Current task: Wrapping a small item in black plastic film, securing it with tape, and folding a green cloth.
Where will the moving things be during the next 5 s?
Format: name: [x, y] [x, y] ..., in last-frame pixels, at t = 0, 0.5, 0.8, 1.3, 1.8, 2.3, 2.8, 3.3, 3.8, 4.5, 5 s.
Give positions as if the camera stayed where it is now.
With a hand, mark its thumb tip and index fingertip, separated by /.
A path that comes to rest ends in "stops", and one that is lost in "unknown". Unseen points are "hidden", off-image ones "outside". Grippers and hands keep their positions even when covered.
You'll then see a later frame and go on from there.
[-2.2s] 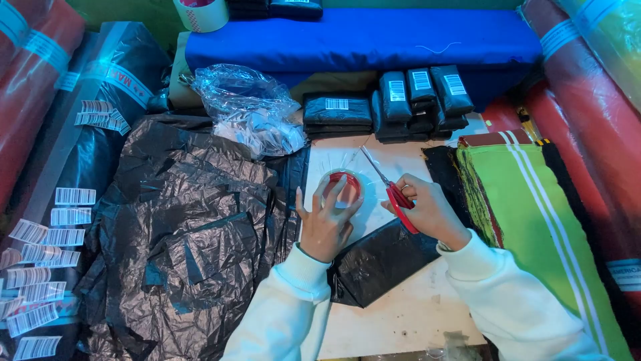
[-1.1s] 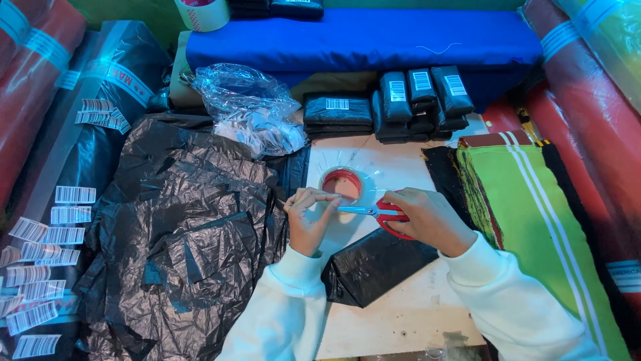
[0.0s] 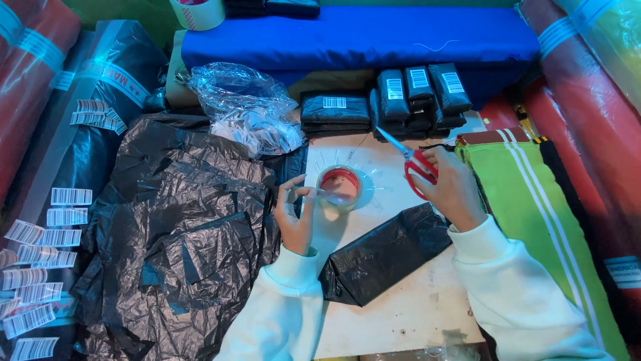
red-handled scissors: [412, 158] [411, 172] stops
clear tape roll with red core: [342, 187] [342, 187] [342, 187] [342, 187] [342, 187] [342, 187] [342, 187] [342, 187] [342, 187] [327, 179] [311, 183]
black plastic-wrapped package: [386, 255] [386, 255] [386, 255] [386, 255] [386, 255] [386, 255] [385, 255] [383, 256] [388, 254] [375, 254] [367, 232]
left hand: [309, 192]/[304, 179] [351, 210]/[352, 194] [351, 213]/[348, 199] [334, 212]/[352, 187] [336, 208]/[358, 202] [336, 207]/[356, 203] [354, 247]/[357, 228] [333, 287]/[313, 273] [337, 292]/[322, 292] [328, 200]/[322, 191] [318, 199]/[311, 198]
right hand: [408, 180]/[420, 158] [368, 210]/[365, 208] [372, 209]/[370, 219] [369, 208]/[361, 218] [367, 209]/[356, 213] [360, 219]/[355, 237] [416, 240]/[403, 224] [380, 287]/[373, 240] [372, 288]/[362, 261] [361, 314]/[350, 264] [384, 282]/[360, 245]

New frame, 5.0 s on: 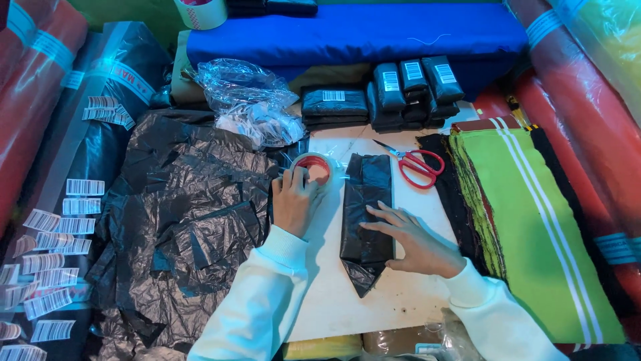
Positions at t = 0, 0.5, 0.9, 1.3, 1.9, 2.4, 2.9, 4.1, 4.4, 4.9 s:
black plastic-wrapped package: [367, 219] [367, 219] [366, 217] [366, 217] [366, 215] [366, 208] stops
left hand: [320, 189]/[312, 188] [351, 277]/[359, 268] [357, 289]/[360, 266] [361, 290]/[355, 283] [369, 281]/[364, 276] [367, 257]/[366, 235] [360, 248]/[360, 231] [366, 255]/[367, 242] [362, 255]/[361, 254] [364, 251]/[359, 255]
right hand: [384, 263]/[361, 229] [381, 276]/[365, 265] [377, 284]/[371, 272] [380, 283]/[378, 275] [372, 287]/[372, 269] [379, 247]/[378, 252] [378, 251]/[370, 236] [371, 255]/[369, 257] [372, 255]/[372, 256] [372, 255]/[375, 260]

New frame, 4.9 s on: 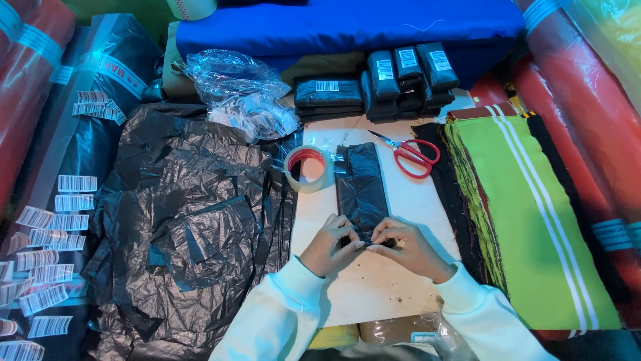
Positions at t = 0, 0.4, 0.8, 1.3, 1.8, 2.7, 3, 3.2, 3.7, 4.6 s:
left hand: [360, 241]/[356, 245] [359, 234]/[353, 243] [360, 242]/[356, 243] [357, 238]/[352, 242] [356, 236]/[351, 239] [398, 288]/[377, 249] [396, 280]/[377, 248] [397, 277]/[376, 243] [395, 274]/[376, 241] [395, 273]/[383, 241]
right hand: [369, 244]/[371, 250] [371, 239]/[378, 248] [374, 243]/[377, 232] [373, 241]/[374, 237] [374, 239]/[376, 241] [374, 238]/[378, 233] [375, 238]/[377, 235] [376, 237]/[377, 235] [379, 215]/[381, 212] [395, 168]/[395, 166]

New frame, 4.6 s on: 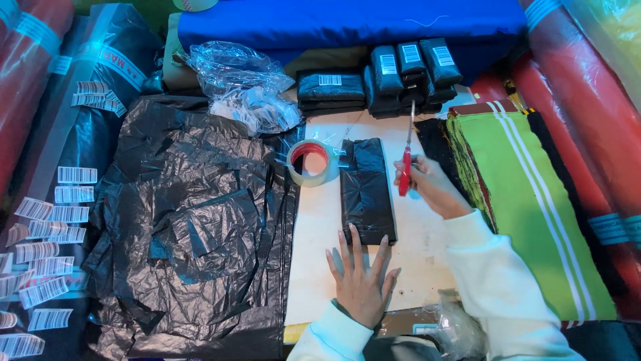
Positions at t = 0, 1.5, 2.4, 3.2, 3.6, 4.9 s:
red-handled scissors: [407, 158] [339, 203] [341, 198] [348, 199] [334, 203] [415, 193]
left hand: [398, 268]/[386, 235] [392, 269]/[379, 247] [393, 272]/[381, 248] [394, 272]/[380, 246] [397, 267]/[384, 238] [400, 269]/[388, 233]
right hand: [398, 164]/[397, 162] [336, 199]/[320, 218] [335, 196]/[325, 217] [338, 199]/[334, 215] [324, 221]/[336, 208] [385, 166]/[383, 160]

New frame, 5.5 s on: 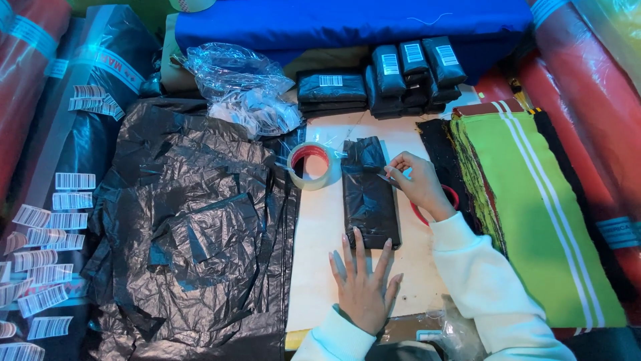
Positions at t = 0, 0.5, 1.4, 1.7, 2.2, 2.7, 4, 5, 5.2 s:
right hand: [386, 168]/[389, 170] [389, 178]/[391, 181] [393, 250]/[378, 239] [393, 250]/[377, 238] [397, 246]/[376, 236] [394, 245]/[375, 237] [393, 254]/[377, 235] [365, 226]/[368, 230] [369, 225]/[368, 229]

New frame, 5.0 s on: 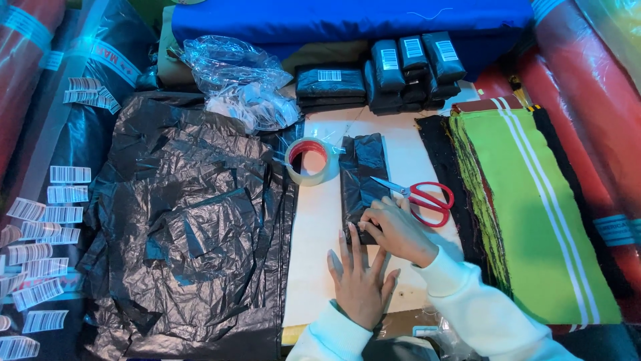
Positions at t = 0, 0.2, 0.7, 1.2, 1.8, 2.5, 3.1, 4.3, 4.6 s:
red-handled scissors: [415, 196] [415, 196] [415, 196] [410, 193] [429, 183] stops
black plastic-wrapped package: [367, 191] [366, 190] [366, 190] [367, 191] [369, 190] [383, 252] [384, 190] [379, 221] [391, 243]
left hand: [398, 268]/[385, 234] [397, 268]/[385, 234] [397, 269]/[386, 235] [384, 260]/[355, 235] [383, 262]/[354, 232] [350, 220]/[332, 173] [368, 208]/[376, 212] [361, 204]/[363, 182] [373, 205]/[362, 182]
right hand: [362, 221]/[365, 225] [366, 220]/[365, 224] [366, 223]/[368, 230] [401, 206]/[401, 180] [383, 217]/[390, 194] [391, 232]/[388, 197] [412, 167]/[402, 169] [389, 242]/[386, 226] [390, 214]/[382, 202]

